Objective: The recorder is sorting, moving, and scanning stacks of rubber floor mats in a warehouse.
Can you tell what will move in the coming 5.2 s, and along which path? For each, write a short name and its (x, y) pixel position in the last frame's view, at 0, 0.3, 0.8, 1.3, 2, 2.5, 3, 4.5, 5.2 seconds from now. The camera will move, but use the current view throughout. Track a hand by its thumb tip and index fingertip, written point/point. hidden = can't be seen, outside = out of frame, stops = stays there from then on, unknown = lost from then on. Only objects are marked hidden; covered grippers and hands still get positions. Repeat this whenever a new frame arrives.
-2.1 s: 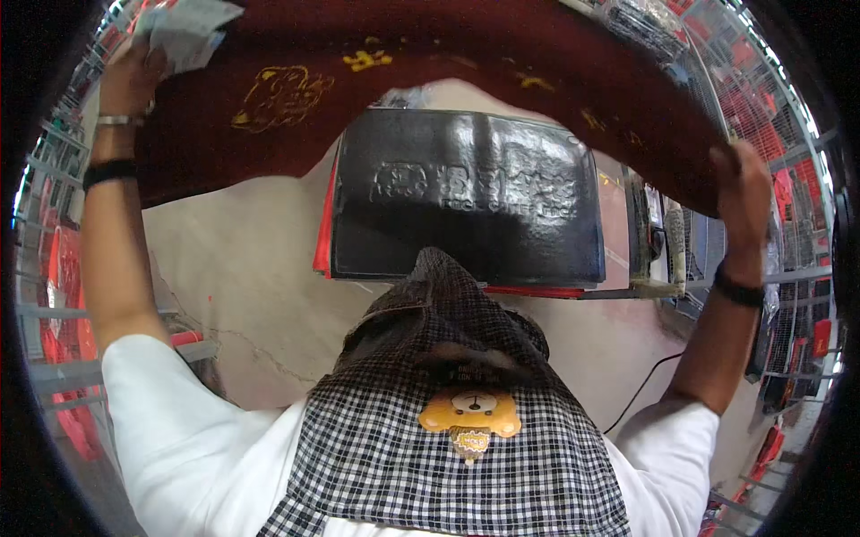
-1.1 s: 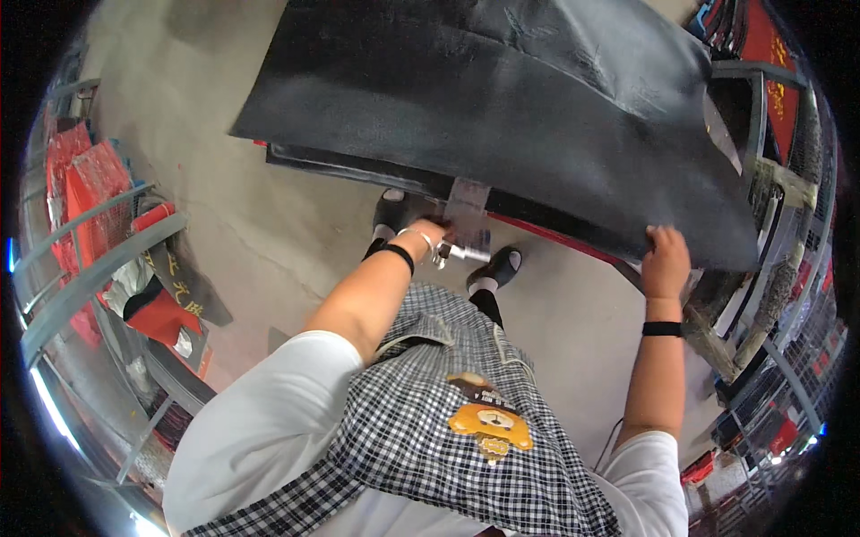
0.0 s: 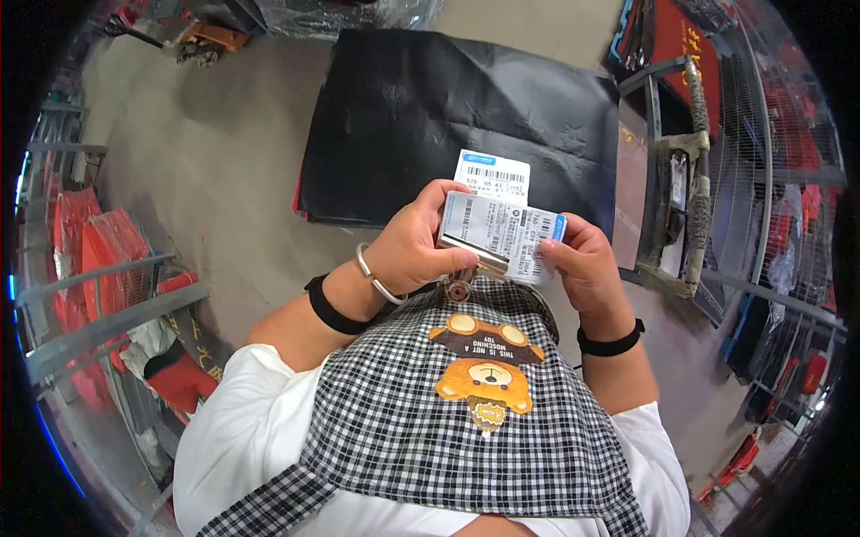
clipped bunch of shipping labels: (494, 226) (492, 220) (490, 221) (448, 225) (438, 218) (430, 182) (486, 217) (514, 186) (516, 124)
left hand: (481, 259)/(475, 194) (480, 253)/(479, 202) (474, 244)/(483, 214) (426, 234)/(437, 222) (420, 221)/(425, 214) (404, 186)/(417, 183) (458, 215)/(470, 215) (494, 174)/(491, 172) (496, 117)/(487, 118)
right hand: (544, 242)/(538, 227) (533, 230)/(538, 196) (528, 228)/(529, 217) (662, 492)/(687, 484) (619, 496)/(600, 480) (442, 213)/(458, 211) (503, 253)/(514, 255) (489, 350)/(487, 358) (535, 305)/(528, 312)

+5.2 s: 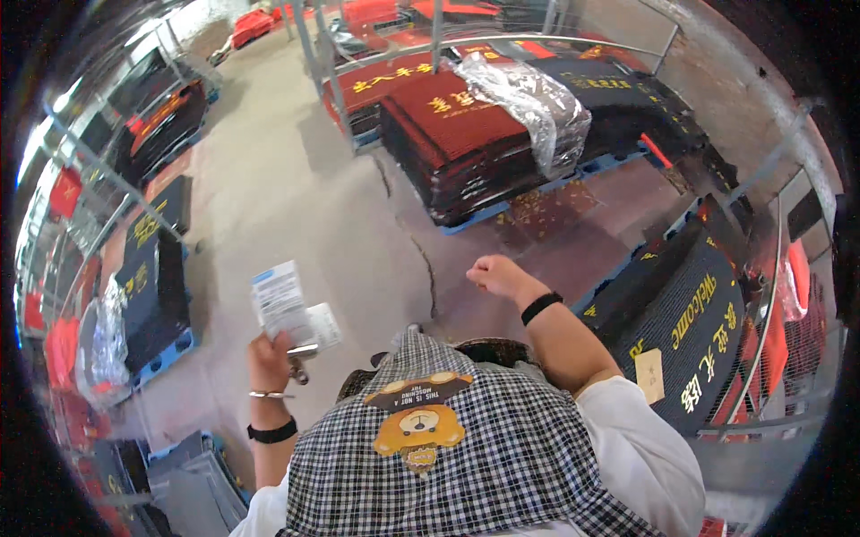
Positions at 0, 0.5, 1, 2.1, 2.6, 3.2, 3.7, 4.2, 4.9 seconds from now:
clipped bunch of shipping labels: (289, 309) (327, 284) (324, 407) (342, 403) (343, 306) outside outside (457, 507) outside
dark gray Safe Access doormat: hidden hidden (355, 125) (355, 125) (355, 125) (355, 125) (409, 155) (412, 177) (595, 198)
left hand: (285, 332)/(285, 338) (320, 302)/(318, 302) (324, 426)/(323, 423) (336, 417)/(338, 420) (337, 326)/(332, 331) outside outside (476, 527)/(471, 530) outside
right hand: (472, 274)/(478, 279) (563, 344)/(565, 343) (555, 346)/(560, 346) (565, 292)/(568, 295) (568, 280)/(568, 286) (517, 287)/(515, 289) (522, 268)/(525, 279) (504, 160)/(504, 162) (601, 25)/(587, 21)

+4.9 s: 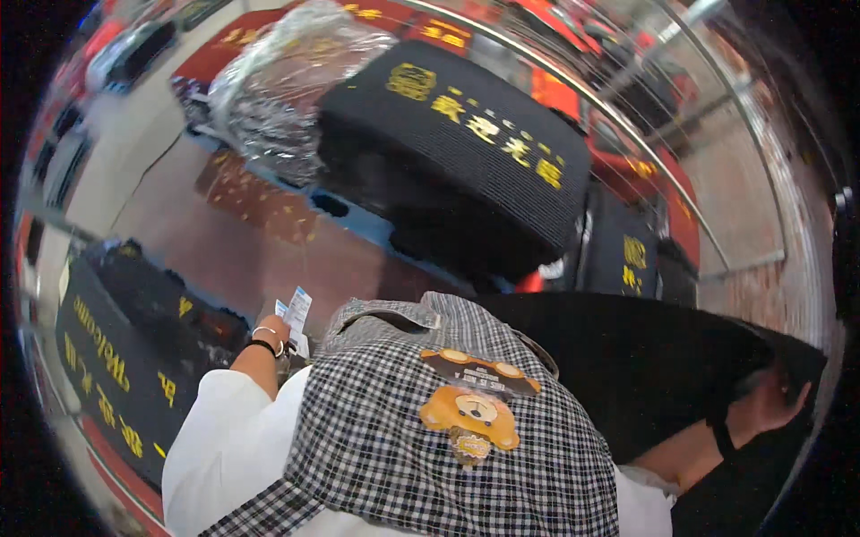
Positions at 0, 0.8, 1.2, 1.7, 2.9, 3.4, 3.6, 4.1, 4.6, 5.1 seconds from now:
clipped bunch of shipping labels: (293, 318) (341, 302) (395, 233) (447, 263) (445, 227) (366, 267) (352, 273) (312, 330) (292, 392) (176, 345)
dark gray Safe Access doormat: (645, 376) (659, 361) (598, 282) (610, 313) (588, 263) (510, 196) (466, 203) (414, 225) (389, 268) (318, 245)
left hand: (289, 329)/(281, 330) (333, 310)/(328, 312) (378, 255)/(387, 250) (414, 269)/(424, 259) (426, 240)/(429, 232) (356, 277)/(350, 269) (346, 285)/(338, 280) (303, 345)/(299, 345) (271, 410)/(275, 412) (148, 356)/(144, 351)
right hand: (803, 378)/(807, 360) (815, 371)/(819, 339) (774, 256)/(795, 277) (777, 347)/(777, 332) (752, 254)/(747, 228) (679, 124)/(673, 107) (657, 103)/(642, 87) (539, 75)/(537, 71) (478, 148)/(473, 157) (470, 96)/(467, 111)

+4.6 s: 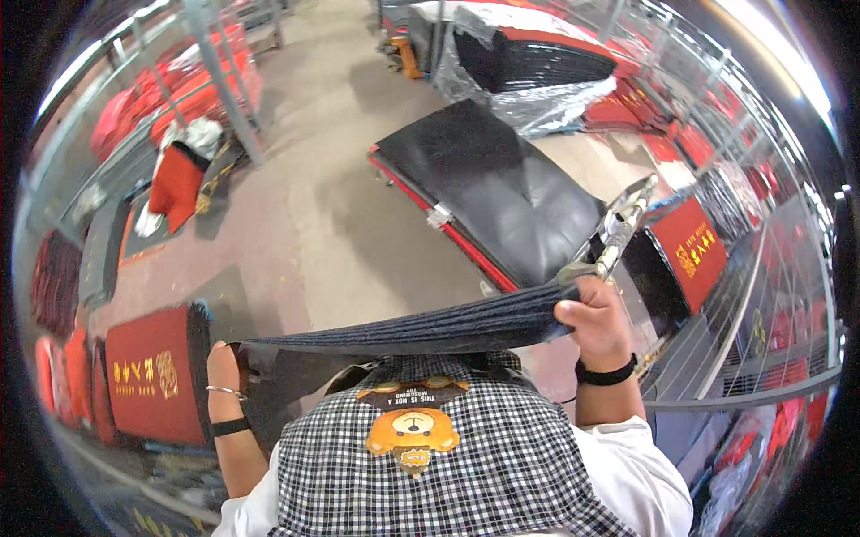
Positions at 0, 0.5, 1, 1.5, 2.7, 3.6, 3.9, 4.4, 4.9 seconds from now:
clipped bunch of shipping labels: (258, 354) (212, 234) (291, 177) (248, 150) (355, 248) (416, 233) (429, 227) (428, 237) (356, 212)
dark gray Safe Access doormat: (417, 342) (380, 277) (398, 184) (400, 109) (415, 105) (370, 187) stops
left hand: (229, 348)/(231, 353) (186, 216)/(186, 209) (273, 181)/(262, 184) (236, 168)/(244, 171) (340, 253)/(337, 258) (404, 260)/(408, 204) (418, 279)/(411, 180) (416, 290)/(398, 183) (354, 253)/(361, 241)
right hand: (559, 304)/(550, 308) (583, 256)/(573, 267) (550, 194)/(544, 196) (535, 241)/(534, 241) (612, 224)/(608, 226) (476, 255)/(463, 239) (480, 262)/(475, 234) (447, 273)/(440, 252) (364, 246)/(371, 239)

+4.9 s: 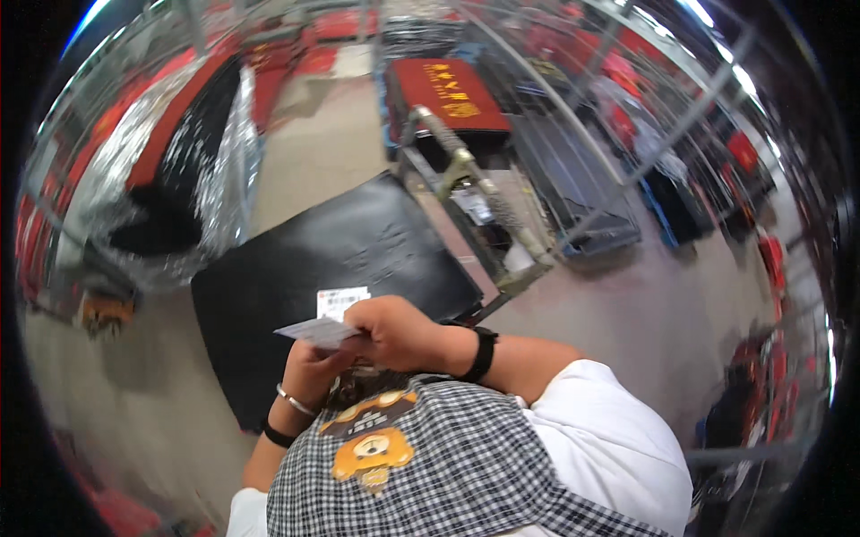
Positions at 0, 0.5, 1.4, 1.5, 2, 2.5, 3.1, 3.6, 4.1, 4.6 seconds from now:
clipped bunch of shipping labels: (329, 320) (419, 266) (446, 210) (479, 214) (492, 254) (491, 261) (489, 270) (375, 271) (395, 281) (196, 380)
left hand: (352, 352)/(352, 337) (385, 296)/(385, 290) (427, 213)/(421, 218) (458, 215)/(447, 215) (466, 252)/(467, 247) (313, 254)/(317, 241) (477, 267)/(467, 260) (365, 261)/(361, 258) (379, 289)/(367, 282) (179, 398)/(172, 392)
right hand: (354, 343)/(355, 333) (445, 268)/(448, 263) (507, 399)/(510, 398) (495, 435)/(502, 432) (483, 475)/(479, 475) (530, 453)/(527, 454) (517, 467)/(511, 468) (540, 441)/(536, 441) (513, 397)/(507, 400) (505, 395)/(491, 404)

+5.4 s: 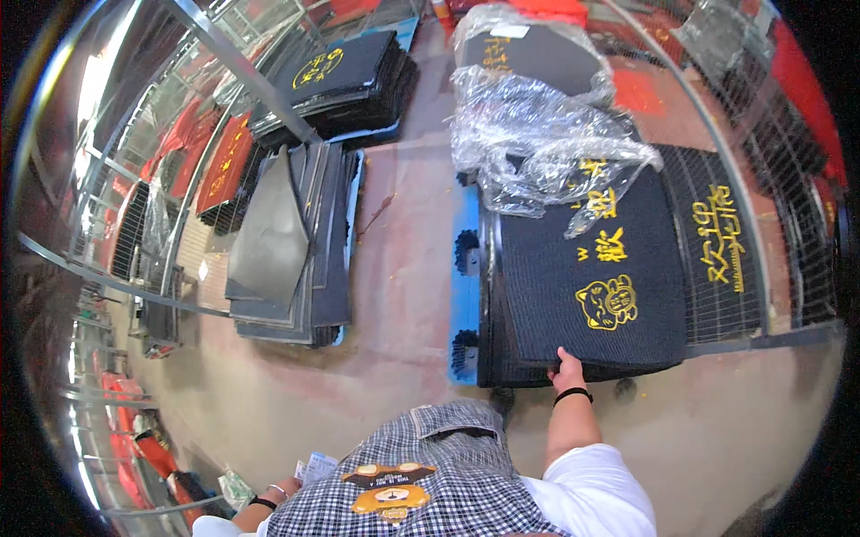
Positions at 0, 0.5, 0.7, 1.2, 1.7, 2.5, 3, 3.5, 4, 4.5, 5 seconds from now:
clipped bunch of shipping labels: (317, 471) (387, 389) (385, 400) (334, 351) (285, 363) (288, 428) (218, 487) (188, 478) (83, 391) (147, 421) (180, 413)
dark gray ribbed Welcome doormat with lucky cat: (591, 262) (595, 219) (624, 247) (607, 210) (445, 145) (369, 310) (259, 377) (264, 373) (212, 249) (150, 280) (162, 255)
left hand: (307, 492)/(305, 490) (384, 407)/(380, 408) (386, 422)/(383, 419) (333, 373)/(335, 372) (287, 382)/(284, 373) (286, 445)/(285, 442) (219, 499)/(220, 497) (182, 492)/(183, 492) (77, 414)/(76, 411) (156, 430)/(158, 433) (185, 417)/(188, 412)
right hand: (559, 349)/(558, 350) (652, 230)/(656, 218) (710, 177)/(703, 179) (352, 84)/(471, 33) unknown

